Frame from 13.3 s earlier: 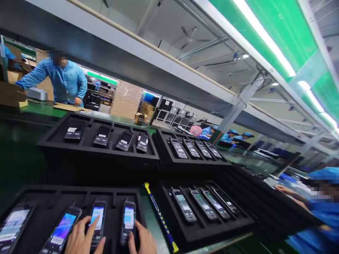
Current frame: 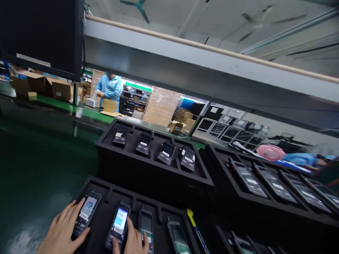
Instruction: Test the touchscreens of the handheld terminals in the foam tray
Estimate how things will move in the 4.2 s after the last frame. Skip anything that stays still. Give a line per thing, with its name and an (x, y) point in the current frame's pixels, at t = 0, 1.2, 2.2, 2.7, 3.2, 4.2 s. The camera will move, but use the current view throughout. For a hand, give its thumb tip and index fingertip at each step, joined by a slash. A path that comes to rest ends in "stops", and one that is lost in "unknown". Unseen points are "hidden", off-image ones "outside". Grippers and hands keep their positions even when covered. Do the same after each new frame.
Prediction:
right hand: (122, 234)/(129, 217) (126, 234)/(124, 223) unknown

